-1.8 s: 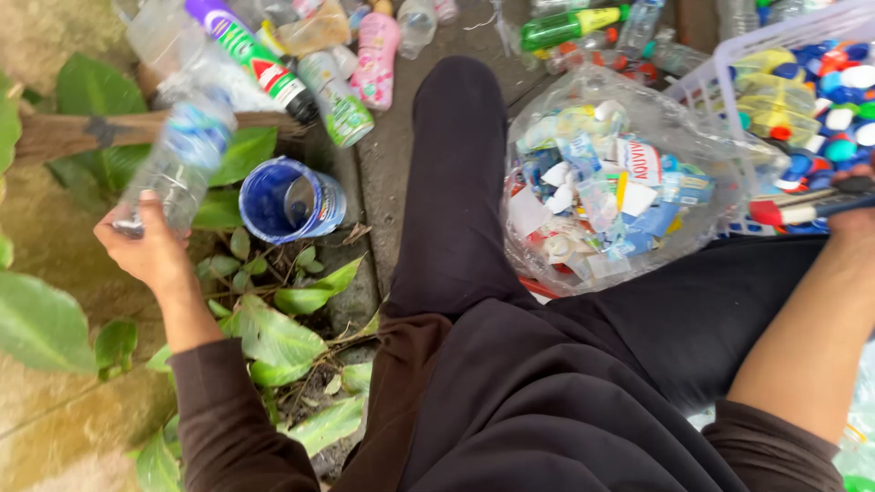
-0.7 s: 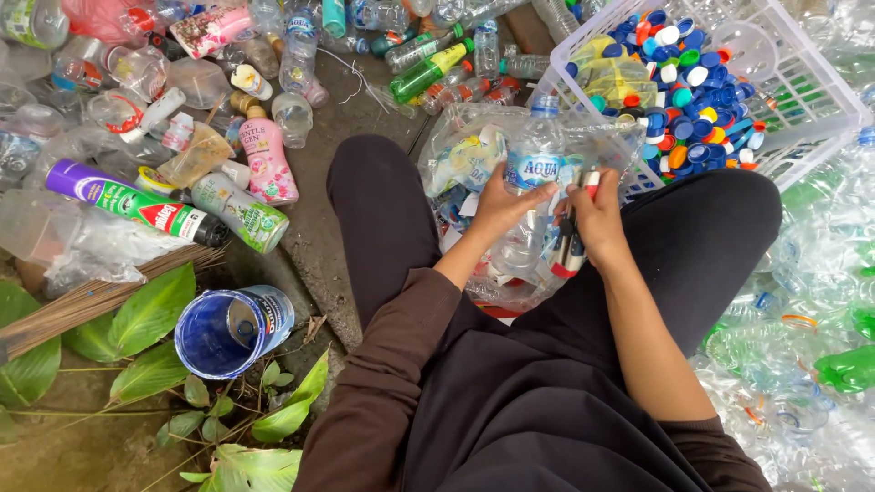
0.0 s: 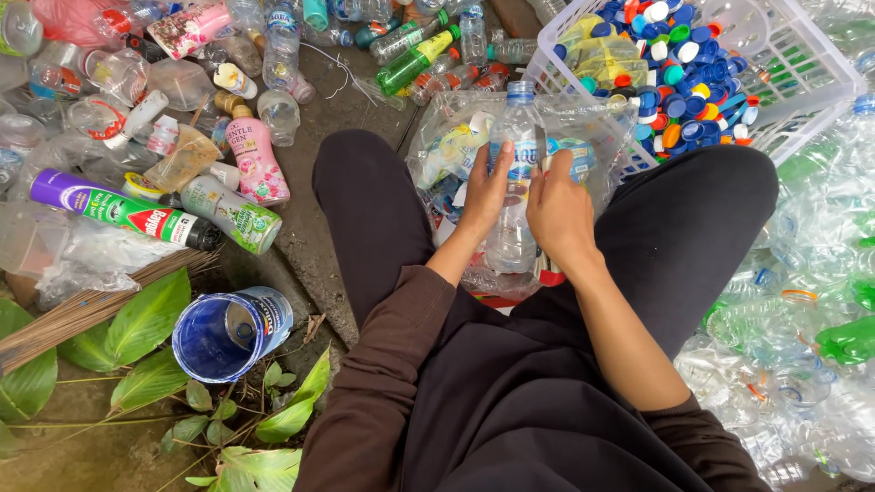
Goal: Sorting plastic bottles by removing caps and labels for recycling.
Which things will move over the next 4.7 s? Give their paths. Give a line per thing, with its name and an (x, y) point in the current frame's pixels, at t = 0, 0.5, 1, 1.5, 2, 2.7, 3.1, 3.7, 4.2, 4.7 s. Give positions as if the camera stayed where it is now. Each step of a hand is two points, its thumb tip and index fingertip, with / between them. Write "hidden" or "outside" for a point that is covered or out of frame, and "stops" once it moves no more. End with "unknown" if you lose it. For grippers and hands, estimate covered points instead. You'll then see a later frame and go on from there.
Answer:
large clear Aqua bottle: (514, 180) (502, 175) (504, 175) (509, 183) (519, 184) (512, 189) (498, 182) (515, 184) (515, 206) (586, 175)
red and black utility knife: (547, 225) (540, 263) (550, 229) (560, 257) (563, 248) (598, 197) (608, 190) (574, 207) (559, 225) (598, 228)
wide blue Aqua label: (517, 156) (506, 157) (508, 156) (516, 168) (526, 171) (537, 169) (527, 166) (489, 157) (468, 169) (489, 214)
left hand: (510, 144)/(504, 143) (493, 143)/(490, 140) (491, 144)/(490, 136) (496, 149)/(496, 140) (501, 147)/(504, 145) (490, 153)/(503, 160) (475, 154)/(499, 159) (501, 167)/(494, 152) (475, 167)/(476, 172) (506, 241)/(503, 237)
right hand: (537, 176)/(550, 175) (528, 232)/(538, 232) (535, 184)/(547, 183) (548, 213)/(560, 213) (555, 219)/(564, 218) (582, 175)/(587, 182) (593, 175)/(597, 179) (547, 189)/(548, 186) (526, 220)/(530, 198) (617, 174)/(598, 185)

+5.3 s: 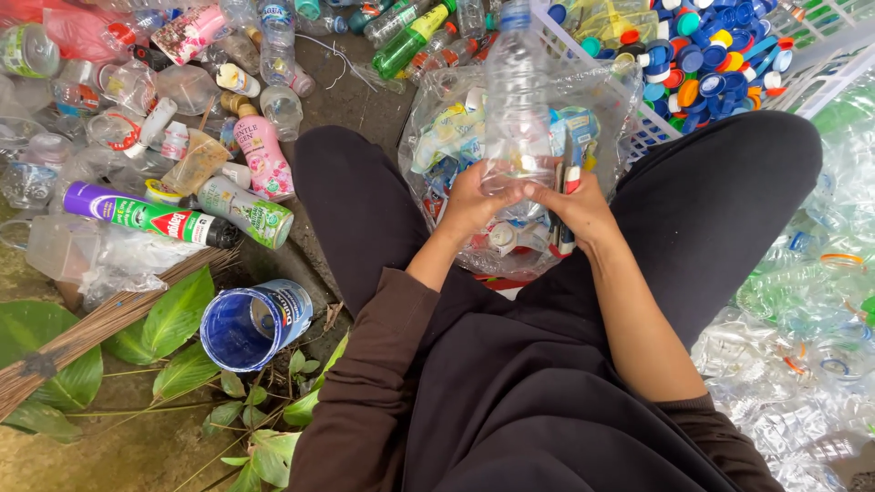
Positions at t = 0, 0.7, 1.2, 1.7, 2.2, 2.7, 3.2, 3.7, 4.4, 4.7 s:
large clear Aqua bottle: (518, 116) (523, 146) (518, 169) (512, 187) (514, 204) (512, 221) (520, 219) (527, 191) (526, 166) (524, 164)
red and black utility knife: (565, 191) (582, 185) (573, 186) (561, 186) (556, 185) (557, 186) (561, 175) (583, 168) (557, 178) (558, 175)
left hand: (521, 191)/(507, 163) (522, 183)/(512, 171) (523, 188)/(512, 180) (511, 165)/(497, 144) (499, 153)/(489, 139) (521, 161)/(510, 159) (522, 159)/(509, 171) (533, 189)/(525, 182) (523, 174)/(503, 167) (514, 169)/(500, 163)
right hand: (520, 191)/(535, 173) (545, 177)/(551, 169) (532, 185)/(542, 171) (526, 195)/(537, 181) (521, 192)/(533, 193) (515, 186)/(526, 185) (518, 174)/(530, 172) (534, 165)/(551, 160) (518, 192)/(543, 189) (525, 180)/(543, 173)

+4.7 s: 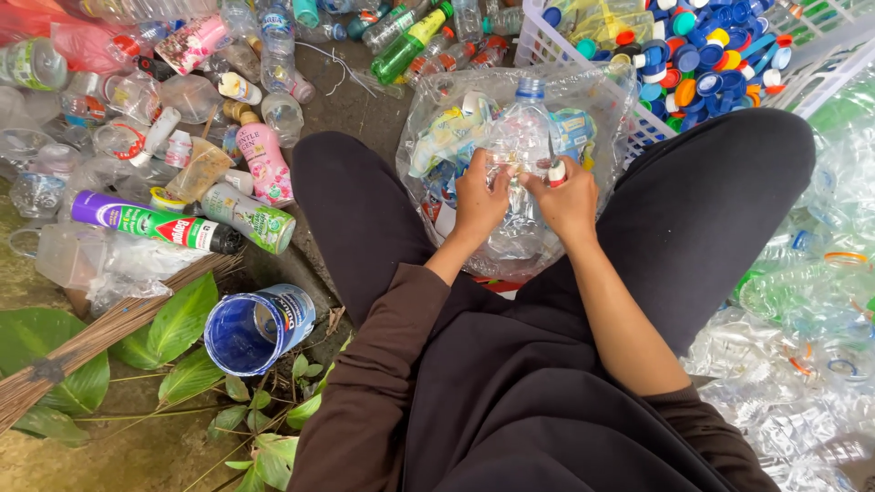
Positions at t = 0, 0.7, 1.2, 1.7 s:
large clear Aqua bottle: (522, 164) (527, 152) (517, 136) (518, 117)
red and black utility knife: (556, 175) (568, 179) (572, 182) (567, 195)
left hand: (512, 169)/(499, 164) (507, 164)/(502, 154) (502, 167)/(496, 187) (497, 156)/(501, 167)
right hand: (524, 180)/(541, 173) (543, 169)/(545, 170) (541, 174)/(546, 170) (535, 180)/(543, 179)

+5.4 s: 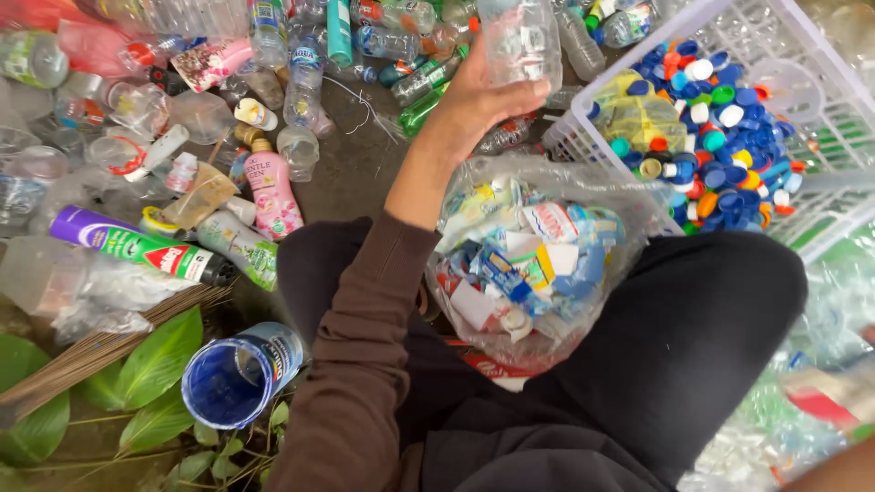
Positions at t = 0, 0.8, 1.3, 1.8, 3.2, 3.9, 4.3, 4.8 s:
red and black utility knife: hidden (563, 223) (548, 250) (536, 252) (537, 245) (546, 268) (548, 270) (573, 206)
small clear Aqua bottle: (520, 41) (515, 199) (516, 205) (509, 194) (500, 189) (501, 190) (504, 192) (520, 206)
narrow blue Aqua label: (503, 5) (516, 185) (518, 192) (511, 189) (503, 185) (503, 187) (506, 188) (521, 190)
blue bottle cap: hidden (509, 132) (513, 144) (506, 139) (498, 131) (491, 134) (499, 136) (524, 145)
left hand: (533, 93)/(514, 13) (499, 161)/(510, 160) (501, 170)/(505, 179) (503, 166)/(502, 165) (490, 164)/(499, 159) (483, 165)/(494, 158) (492, 169)/(503, 160) (545, 209)/(516, 175)

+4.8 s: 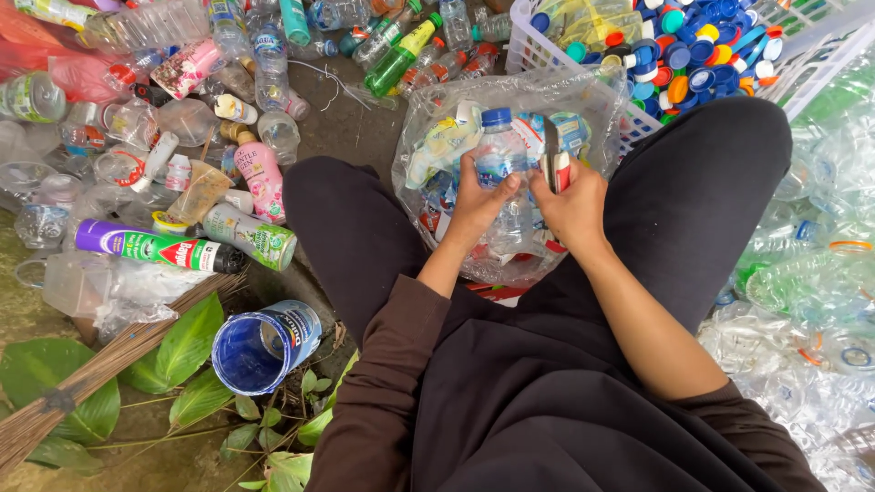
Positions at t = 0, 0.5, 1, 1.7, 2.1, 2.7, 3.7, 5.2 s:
red and black utility knife: (556, 171) (583, 171) (589, 174) (572, 179) (575, 157) (654, 144) (568, 174) (530, 198)
small clear Aqua bottle: (503, 180) (488, 181) (456, 166) (491, 178) (524, 194) (533, 224) (529, 197) (503, 162)
narrow blue Aqua label: (502, 164) (526, 161) (524, 156) hidden hidden hidden hidden hidden
blue bottle cap: (496, 118) (484, 108) (429, 98) (504, 136) (546, 158) (646, 100) hidden hidden
left hand: (527, 179)/(495, 150) (485, 158)/(495, 150) (429, 147)/(451, 131) (517, 198)/(473, 148) (538, 227)/(517, 176) (531, 213)/(542, 201) (518, 178)/(507, 154) (468, 158)/(484, 188)
right hand: (532, 176)/(546, 182) (563, 162)/(570, 164) (572, 164)/(582, 164) (547, 165)/(549, 154) (540, 164)/(566, 176) (654, 106)/(643, 110) (535, 184)/(544, 182) (498, 201)/(514, 190)

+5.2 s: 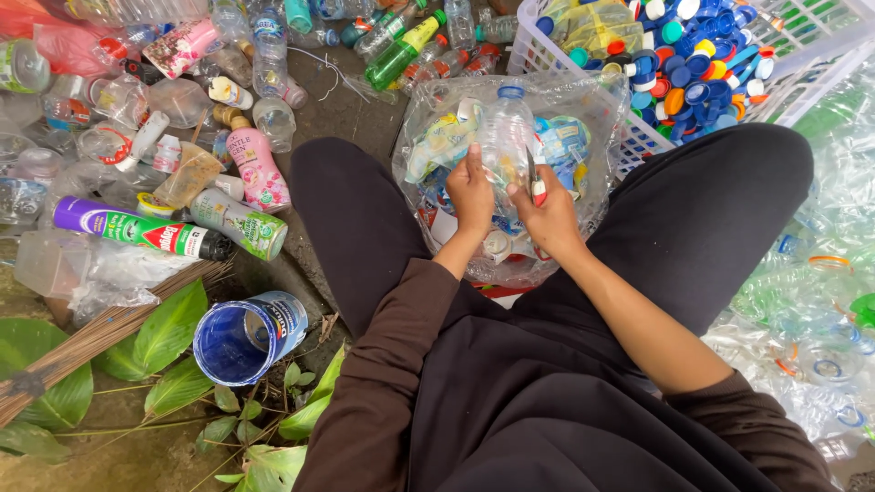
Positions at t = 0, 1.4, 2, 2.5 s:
red and black utility knife: (536, 191) (565, 174) stops
small clear Aqua bottle: (510, 153) (523, 204) (521, 200) (524, 195)
left hand: (475, 147)/(489, 178) (519, 168)/(511, 149) (515, 169)/(510, 173) (509, 156)/(497, 177)
right hand: (504, 192)/(520, 182) (531, 188)/(538, 163) (528, 184)/(533, 169) (525, 179)/(533, 175)

